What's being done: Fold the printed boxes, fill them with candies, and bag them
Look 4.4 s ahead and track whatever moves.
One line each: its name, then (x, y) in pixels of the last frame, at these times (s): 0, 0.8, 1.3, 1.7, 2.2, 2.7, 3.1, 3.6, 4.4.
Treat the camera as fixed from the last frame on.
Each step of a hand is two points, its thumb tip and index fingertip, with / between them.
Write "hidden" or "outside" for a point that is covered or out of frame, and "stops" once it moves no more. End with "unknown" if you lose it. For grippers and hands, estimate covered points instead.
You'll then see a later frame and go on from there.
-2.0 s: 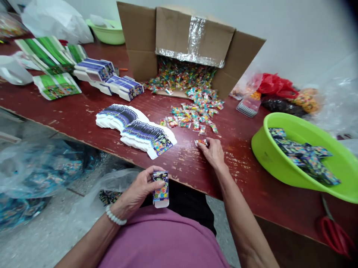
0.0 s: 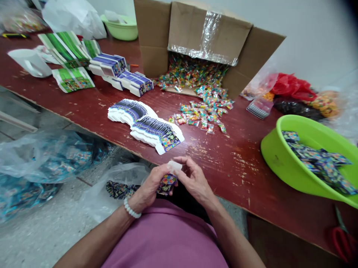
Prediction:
colorful printed candy box: (168, 182) (166, 184) (163, 181) (155, 182) hidden hidden hidden hidden hidden
colorful printed candy box: (169, 140) (169, 140) (169, 140) (169, 140) (169, 142) (170, 164) (166, 180) (162, 173) (169, 177)
left hand: (172, 164)/(178, 172) (168, 160)/(175, 173) (165, 158)/(178, 166) (159, 163)/(167, 161) (133, 168)/(134, 161) (156, 155)/(165, 153) (172, 190)/(183, 190) (177, 175)/(176, 175) (169, 168)/(169, 163)
right hand: (174, 170)/(173, 162) (175, 170)/(171, 169) (168, 168)/(168, 170) (162, 175)/(159, 170) (172, 142)/(182, 138) (181, 148)/(182, 147) (175, 158)/(173, 154) (171, 168)/(170, 160) (176, 162)/(177, 165)

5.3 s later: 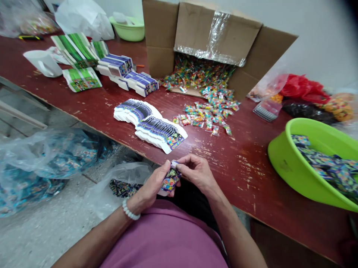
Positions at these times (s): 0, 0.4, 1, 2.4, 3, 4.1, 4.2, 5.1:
colorful printed candy box: (170, 179) (170, 180) (161, 194) (173, 184) (173, 182) (165, 189) (165, 190) hidden
small wrapped candy: (228, 130) (228, 130) (227, 128) (183, 171) hidden hidden hidden hidden
left hand: (172, 159)/(180, 176) (173, 160)/(182, 169) (162, 199)/(164, 189) (181, 188)/(183, 179) (174, 164)/(183, 172) (167, 163)/(184, 171) (168, 164)/(182, 172) (119, 172)/(122, 165)
right hand: (176, 166)/(176, 166) (177, 168)/(175, 169) (225, 129)/(228, 130) (186, 168)/(187, 164) (188, 168)/(186, 165) (171, 175)/(173, 179) (172, 176)/(173, 181) (182, 139)/(189, 132)

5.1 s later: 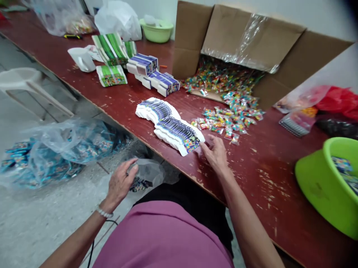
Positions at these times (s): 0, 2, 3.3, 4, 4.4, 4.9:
colorful printed candy box: (192, 142) (191, 168) (190, 177) (192, 177) (182, 196) (172, 183)
small wrapped candy: (235, 138) (235, 138) (235, 138) (235, 138) (235, 137) (233, 147)
left hand: (136, 167)/(138, 160) (205, 175)/(200, 172) (196, 157)/(202, 164) (200, 159)/(203, 160) (190, 194)/(186, 186) (178, 185)/(179, 181)
right hand: (201, 143)/(207, 136) (203, 161)/(196, 165) (202, 164)/(199, 166) (203, 170)/(197, 169) (235, 136)/(235, 130) (240, 140)/(240, 143)

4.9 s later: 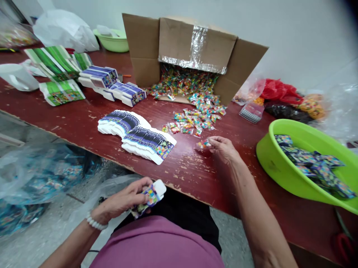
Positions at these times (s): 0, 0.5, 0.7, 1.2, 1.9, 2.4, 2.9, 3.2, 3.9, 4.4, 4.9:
colorful printed candy box: (147, 199) (170, 188) (169, 189) (164, 192) (157, 195) hidden hidden hidden hidden hidden hidden
colorful printed candy box: (164, 149) (164, 149) (164, 149) (164, 149) (164, 149) (164, 151) (166, 150) (161, 174) (159, 175) (160, 186) (158, 194)
small wrapped candy: (202, 146) (184, 173) hidden hidden hidden hidden hidden hidden hidden hidden hidden
left hand: (152, 201)/(154, 195) (177, 191)/(179, 178) (175, 183)/(178, 177) (171, 174)/(173, 174) (162, 170)/(173, 171) (127, 187)/(128, 178) (131, 171)/(131, 162) (156, 174)/(166, 169) (172, 182)/(172, 182) (164, 183)/(160, 168) (161, 182)/(155, 169)
right hand: (206, 139)/(208, 141) (189, 165)/(190, 167) (183, 173)/(182, 174) (171, 179)/(168, 178) (166, 184)/(164, 185) (169, 150)/(173, 142) (172, 144)/(178, 142) (171, 155)/(175, 153) (166, 171)/(164, 170) (167, 171)/(168, 169) (165, 176)/(167, 175)

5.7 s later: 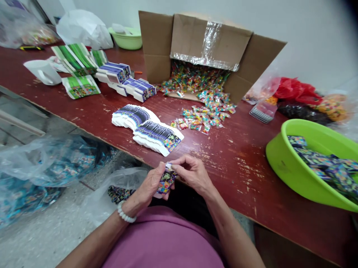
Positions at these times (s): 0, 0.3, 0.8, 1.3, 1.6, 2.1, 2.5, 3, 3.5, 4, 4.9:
colorful printed candy box: (166, 182) (162, 179) (145, 191) (138, 187) (161, 178) (164, 179) (158, 181) (157, 187) (156, 187) (123, 182) hidden
colorful printed candy box: (171, 141) (171, 141) (171, 141) (171, 141) (171, 141) (171, 141) (171, 141) (171, 141) (171, 141) (171, 143) (163, 182)
small wrapped candy: hidden hidden (188, 128) (196, 141) (180, 158) (175, 172) hidden hidden hidden hidden hidden
left hand: (164, 162)/(176, 177) (166, 164)/(171, 165) (151, 190)/(155, 177) (138, 192)/(144, 186) (166, 182)/(171, 173) (169, 186)/(173, 177) (161, 164)/(171, 172) (161, 161)/(172, 171) (161, 162)/(173, 166) (131, 174)/(133, 169) (167, 185)/(181, 183)
right hand: (172, 166)/(171, 168) (174, 158)/(168, 160) (189, 131)/(186, 130) (196, 137)/(198, 135) (185, 153)/(182, 154) (177, 168)/(177, 171) (174, 169)/(172, 165) (167, 174)/(162, 175) (164, 175)/(162, 177) (175, 144)/(180, 135) (174, 160)/(175, 158)

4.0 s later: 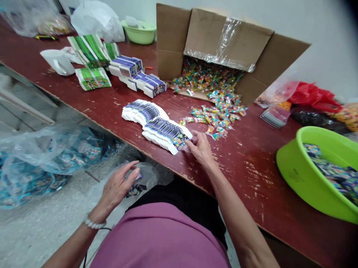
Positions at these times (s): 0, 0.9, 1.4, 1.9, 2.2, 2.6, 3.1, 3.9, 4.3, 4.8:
colorful printed candy box: (181, 141) (176, 179) (176, 170) (179, 175) (177, 182) (174, 183) (175, 178) (172, 185) (157, 197) (178, 185)
small wrapped candy: (183, 122) (183, 122) (183, 122) (183, 122) (183, 122) (183, 122) (183, 122) (182, 121) (202, 130) (190, 169)
left hand: (141, 168)/(141, 163) (182, 182)/(193, 182) (188, 174)/(187, 174) (181, 168)/(177, 157) (182, 169)/(180, 168) (177, 162)/(183, 166) (177, 157)/(188, 162) (174, 182)/(171, 178) (153, 198)/(160, 193) (186, 186)/(187, 178)
right hand: (185, 141)/(190, 134) (188, 158)/(187, 156) (186, 163)/(183, 165) (186, 160)/(186, 159) (185, 165)/(185, 156) (184, 165)/(182, 167) (183, 164)/(184, 165) (184, 122)/(180, 118) (203, 126)/(204, 126) (195, 166)/(196, 165)

